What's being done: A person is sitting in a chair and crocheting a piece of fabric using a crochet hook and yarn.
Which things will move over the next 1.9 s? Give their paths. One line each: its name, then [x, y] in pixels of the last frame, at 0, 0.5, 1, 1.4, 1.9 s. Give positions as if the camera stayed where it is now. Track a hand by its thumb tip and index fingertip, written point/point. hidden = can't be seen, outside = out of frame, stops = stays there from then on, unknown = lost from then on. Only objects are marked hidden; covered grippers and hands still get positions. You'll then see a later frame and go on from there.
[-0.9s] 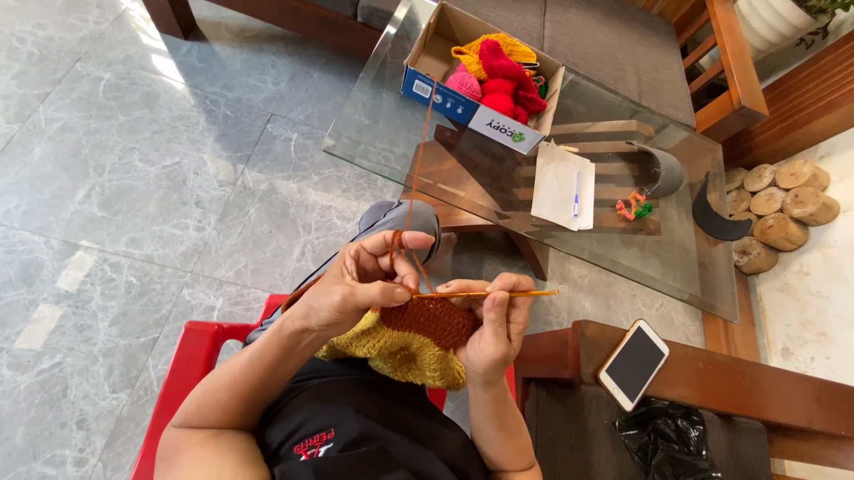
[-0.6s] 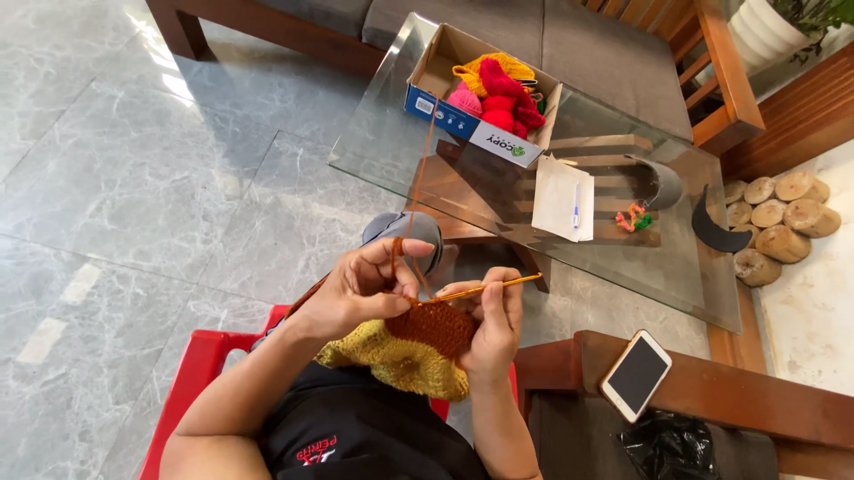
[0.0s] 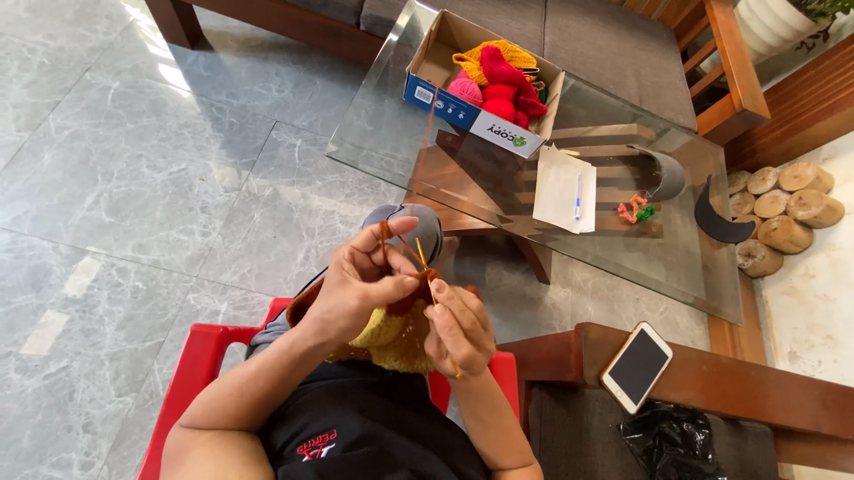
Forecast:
orange crochet hook: [439, 307] [482, 317] [482, 288] [473, 300] [436, 293]
left hand: [417, 287]/[413, 222] [401, 282]/[402, 252] [405, 286]/[406, 288] [407, 345]/[421, 216] [427, 301]/[406, 210]
right hand: [428, 309]/[428, 312] [488, 319]/[492, 324] [501, 286]/[494, 287] [489, 301]/[485, 297] [436, 306]/[436, 311]

